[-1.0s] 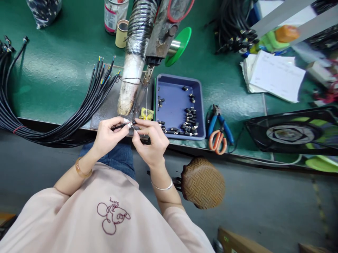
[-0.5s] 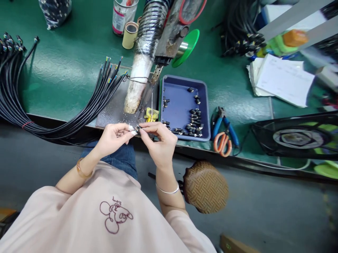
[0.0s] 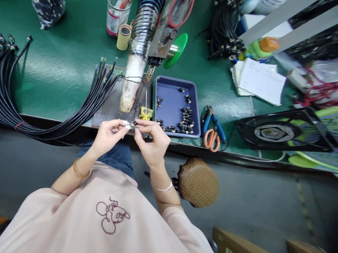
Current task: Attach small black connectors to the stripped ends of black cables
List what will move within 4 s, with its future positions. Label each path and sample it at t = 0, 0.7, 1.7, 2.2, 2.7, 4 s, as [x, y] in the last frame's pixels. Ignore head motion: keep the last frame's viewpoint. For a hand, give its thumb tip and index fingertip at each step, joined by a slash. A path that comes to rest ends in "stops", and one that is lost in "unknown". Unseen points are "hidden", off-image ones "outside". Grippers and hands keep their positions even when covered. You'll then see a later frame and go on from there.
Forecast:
black cable with stripped end: [119, 129] [121, 122] [121, 124] [123, 134] [121, 134] [120, 121]
small black connector: [134, 126] [135, 120] [135, 122] [139, 132] [136, 132] [135, 119]
left hand: [134, 130]/[130, 129] [132, 122]/[128, 126] [131, 126]/[129, 128] [138, 136]/[135, 137] [138, 135]/[131, 138] [138, 120]/[129, 122]
right hand: [136, 129]/[136, 134] [136, 124]/[136, 130] [137, 128]/[136, 131] [140, 129]/[142, 132] [138, 130]/[140, 134] [137, 123]/[137, 127]

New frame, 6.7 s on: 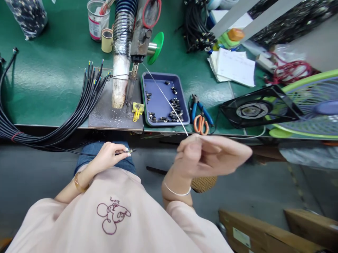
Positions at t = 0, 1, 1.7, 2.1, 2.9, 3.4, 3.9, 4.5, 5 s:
black cable with stripped end: [120, 153] [93, 116] [124, 133] [119, 129] [121, 133] [119, 134] [123, 133] [112, 134] [113, 129]
small black connector: [134, 150] hidden [140, 132] [134, 125] [134, 126] [133, 126] [132, 128] [133, 127] [130, 122]
thin silver solder wire: [165, 99] [156, 111] [143, 114] [134, 107] [136, 98] [134, 107] stops
left hand: [130, 155]/[128, 158] [94, 115]/[95, 115] [141, 138]/[135, 138] [134, 129]/[129, 131] [128, 130]/[131, 132] [131, 131]/[128, 138] [128, 132]/[130, 133] [129, 130]/[122, 135] [128, 127]/[125, 128]
right hand: [192, 140]/[189, 135] [161, 114]/[164, 117] [154, 120]/[160, 125] [136, 125]/[134, 129] [133, 128]/[133, 134] [133, 128]/[131, 129] [132, 129]/[132, 132] [136, 131]/[134, 131] [133, 125]/[134, 128]

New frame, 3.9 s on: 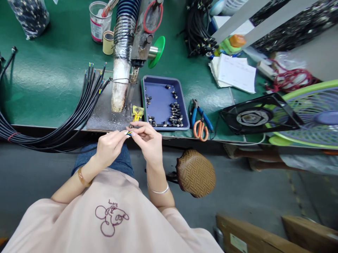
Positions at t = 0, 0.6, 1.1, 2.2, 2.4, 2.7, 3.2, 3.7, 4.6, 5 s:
black cable with stripped end: [121, 137] [111, 137] [111, 132] [113, 125] [114, 124] [114, 126] [114, 131] [114, 135] stops
small black connector: [130, 131] [131, 131] [129, 126] [128, 121] [128, 120] [128, 121] [128, 127] [129, 130] [127, 132] [126, 133]
left hand: [127, 136]/[129, 137] [127, 134]/[120, 139] [126, 131]/[124, 132] [128, 123]/[124, 123] [129, 123]/[125, 123] [129, 125]/[124, 125] [128, 128]/[123, 135] [130, 135]/[125, 139] [127, 137]/[125, 138] [127, 135]/[123, 141]
right hand: [131, 133]/[130, 135] [135, 135]/[132, 136] [132, 129]/[133, 132] [129, 123]/[128, 128] [130, 124]/[130, 129] [130, 126]/[130, 131] [129, 126]/[132, 131] [131, 128]/[135, 132] [127, 133]/[127, 134] [127, 135]/[127, 137]

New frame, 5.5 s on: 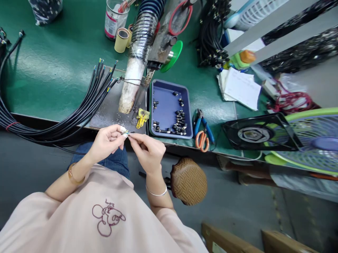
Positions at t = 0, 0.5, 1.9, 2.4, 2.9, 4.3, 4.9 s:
black cable with stripped end: [116, 136] [116, 134] [117, 135] [118, 133] [119, 129] stops
small black connector: [130, 134] [132, 132] [132, 131] [132, 129] [132, 124] stops
thin silver solder wire: [144, 124] [146, 112] [149, 108] [146, 110] [146, 106] stops
left hand: [132, 137]/[123, 136] [126, 136]/[123, 136] [126, 135]/[123, 139] [127, 132]/[124, 135] [127, 126]/[124, 131] stops
right hand: [131, 137]/[128, 138] [142, 133]/[140, 126] [133, 134]/[132, 138] [134, 132]/[133, 136] [134, 130]/[133, 136] [135, 129]/[134, 133] [135, 128]/[135, 132]

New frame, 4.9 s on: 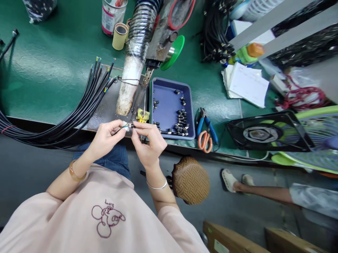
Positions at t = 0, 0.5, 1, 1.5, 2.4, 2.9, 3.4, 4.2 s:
black cable with stripped end: [116, 131] [117, 127] [116, 129] [119, 137] [115, 141] stops
small black connector: [132, 125] [131, 123] [131, 126] [134, 132] [131, 136] [131, 137] [130, 139] [134, 142]
thin silver solder wire: [145, 107] [146, 103] [146, 107] [149, 110] [147, 116] [148, 119] [147, 119] [145, 116]
left hand: [127, 130]/[124, 135] [126, 126]/[127, 129] [126, 129]/[125, 134] [129, 137]/[130, 139] [128, 140]/[126, 141] [127, 140]/[125, 143] [130, 145]/[128, 149] [131, 144]/[130, 144]
right hand: [134, 130]/[133, 134] [132, 125]/[131, 129] [131, 131]/[131, 136] [137, 132]/[136, 132] [133, 138]/[130, 138] [133, 140]/[127, 137] [134, 142]/[127, 139] [134, 135]/[130, 139]

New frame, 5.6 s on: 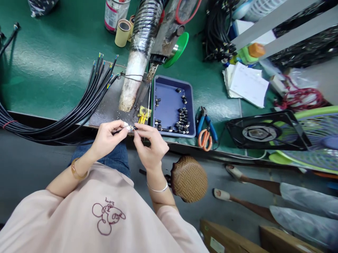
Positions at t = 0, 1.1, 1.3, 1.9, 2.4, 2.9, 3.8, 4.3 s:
black cable with stripped end: [117, 131] [119, 124] [118, 123] [119, 123] [119, 125] [119, 123] [119, 127] [118, 135]
small black connector: [134, 129] [133, 121] [134, 121] [134, 120] [134, 121] [134, 120] [135, 123] [137, 131]
thin silver solder wire: [149, 107] [149, 101] [149, 101] [149, 101] [149, 101] [149, 102] [149, 100] [149, 103]
left hand: [130, 129]/[126, 135] [130, 121]/[128, 126] [131, 121]/[128, 125] [130, 120]/[130, 124] [130, 122]/[127, 128] [130, 118]/[124, 128] [131, 124]/[126, 131] [131, 136]/[130, 135]
right hand: [135, 133]/[134, 136] [136, 126]/[137, 131] [136, 125]/[138, 131] [136, 125]/[137, 131] [137, 126]/[136, 132] [136, 123]/[135, 126] [139, 129]/[137, 132] [137, 130]/[137, 136]

